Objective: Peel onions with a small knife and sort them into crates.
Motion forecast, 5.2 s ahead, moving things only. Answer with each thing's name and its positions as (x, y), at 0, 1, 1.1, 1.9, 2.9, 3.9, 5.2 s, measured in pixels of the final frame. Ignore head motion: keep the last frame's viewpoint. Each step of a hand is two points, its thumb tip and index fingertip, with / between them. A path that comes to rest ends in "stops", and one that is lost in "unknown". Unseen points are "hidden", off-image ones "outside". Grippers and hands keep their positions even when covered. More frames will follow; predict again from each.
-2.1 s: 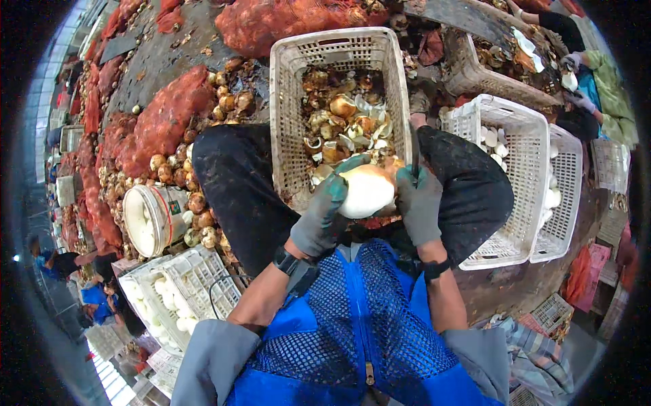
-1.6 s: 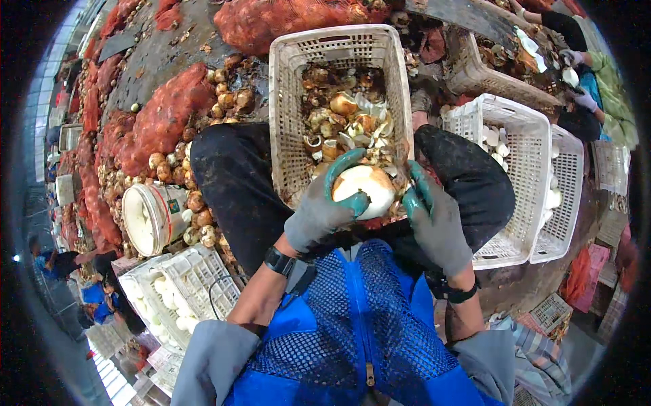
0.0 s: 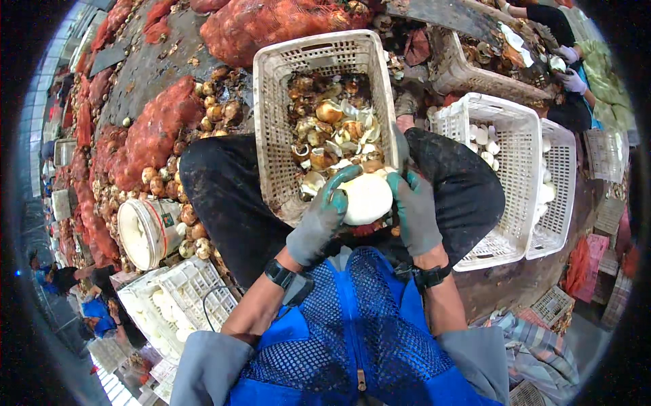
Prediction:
large white onion: (365, 199) (359, 202) (360, 200) (354, 187) (345, 186) (354, 198) (361, 203)
small knife with wooden handle: (403, 165) (417, 165) (418, 165) (374, 197) (377, 187) (393, 176) (412, 177)
left hand: (347, 196)/(357, 174) (348, 196)/(359, 168) (350, 197)/(358, 168) (349, 188)/(346, 163) (331, 182)/(342, 164) (325, 184)/(354, 169) (362, 199)/(357, 173)
right hand: (393, 174)/(383, 177) (409, 166)/(399, 176) (410, 165)/(400, 175) (373, 233)/(372, 218) (373, 201)/(378, 174) (386, 191)/(387, 187) (403, 176)/(388, 181)

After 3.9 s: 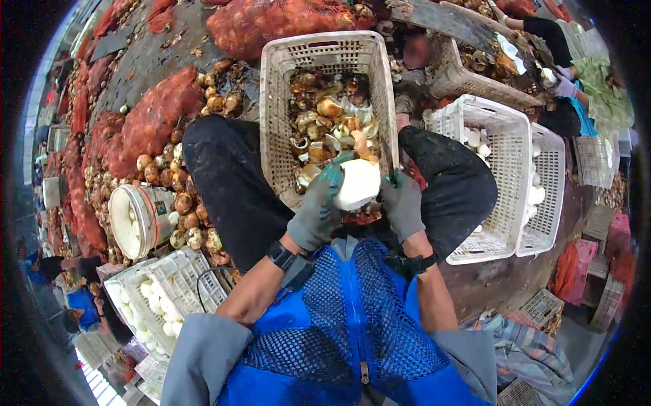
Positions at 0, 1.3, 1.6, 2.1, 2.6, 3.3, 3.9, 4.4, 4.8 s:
large white onion: (357, 184) (363, 191) (357, 181) (358, 188) (352, 175) (341, 176) (352, 177) stops
small knife with wooden handle: (392, 170) (412, 167) (399, 177) (397, 166) (403, 179) (352, 175) (386, 178) (379, 185) (383, 179)
left hand: (331, 167)/(357, 158) (365, 185)/(358, 163) (338, 170)/(351, 157) (356, 184)/(352, 160) (333, 182)/(356, 157) (324, 159)/(348, 157) (328, 163)/(350, 156) (336, 167)/(351, 159) (336, 163)/(351, 157)
right hand: (385, 183)/(385, 180) (403, 166)/(389, 170) (400, 170)/(389, 180) (379, 176)/(381, 179) (400, 177)/(387, 178) (358, 206)/(369, 165) (383, 186)/(390, 167) (378, 194)/(383, 182) (376, 196)/(386, 171)

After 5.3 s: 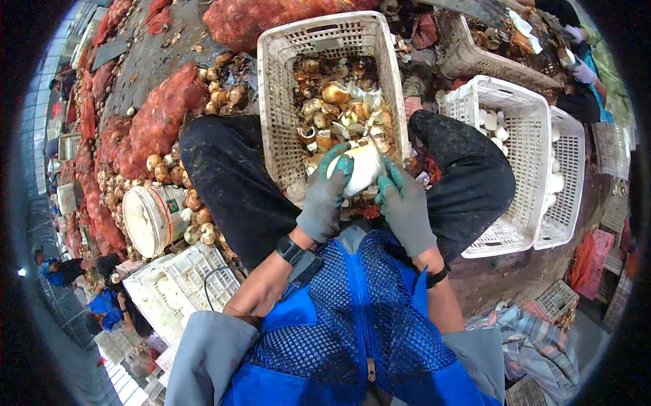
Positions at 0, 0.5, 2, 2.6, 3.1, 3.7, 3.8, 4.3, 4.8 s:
small knife with wooden handle: (384, 165) (388, 168) (408, 170) (373, 170) (395, 163) (391, 170) (387, 170) (387, 165) (395, 155)
left hand: (346, 166)/(350, 146) (352, 167)/(354, 152) (351, 162)/(366, 150) (331, 155)/(354, 150) (334, 154)/(355, 145) (354, 172)/(352, 145) (357, 174)/(352, 145) (360, 177)/(356, 148) (348, 167)/(365, 147)
right hand: (382, 189)/(381, 168) (385, 178)/(392, 169) (405, 169)/(394, 158) (374, 193)/(390, 155) (386, 179)/(393, 156) (387, 198)/(398, 161) (387, 200)/(397, 163) (392, 187)/(396, 159) (389, 174)/(389, 158)

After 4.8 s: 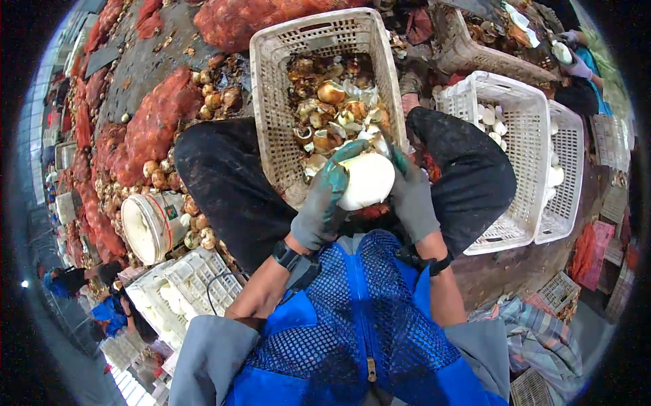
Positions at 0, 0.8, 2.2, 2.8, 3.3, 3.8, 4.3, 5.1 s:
large white onion: (366, 181) (371, 176) (354, 174) (322, 166) (152, 200) hidden hidden hidden
small knife with wooden handle: (394, 154) (418, 149) (406, 149) (396, 149) (400, 145) (389, 144) (399, 151) (379, 114)
onion with patchy brown skin: hidden hidden hidden hidden (237, 157) (237, 157) (237, 157) (211, 154)
left hand: (346, 172)/(363, 149) (377, 194)/(357, 141) (324, 161)/(351, 142) (280, 158)/(327, 139) (128, 223)/(146, 180) (149, 232)/(154, 220) (233, 164)/(222, 159) (212, 146)/(204, 143)
right hand: (388, 174)/(387, 158) (399, 164)/(399, 155) (400, 177)/(404, 153) (387, 167)/(388, 145) (389, 157)/(389, 144) (383, 160)/(382, 152) (391, 166)/(395, 158) (374, 138)/(372, 122)

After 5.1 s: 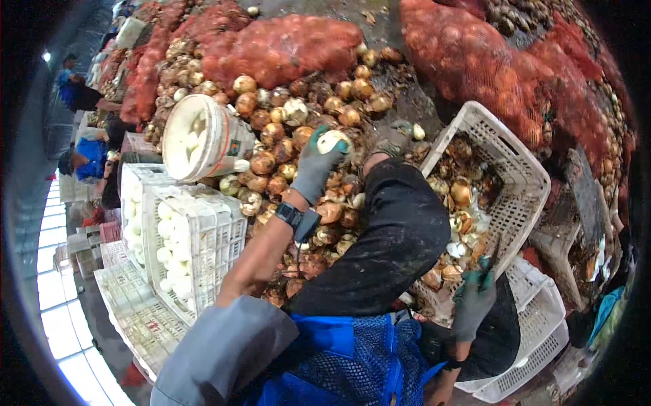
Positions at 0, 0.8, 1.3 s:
small knife with wooden handle: (489, 264) (490, 299) (482, 282)
onion with patchy brown skin: (333, 144) (460, 289) (447, 299)
left hand: (347, 146)/(336, 128) (464, 313)/(474, 265) (443, 321)/(477, 280)
right hand: (472, 277)/(479, 262) (493, 303)/(490, 286) (470, 292)/(460, 282)

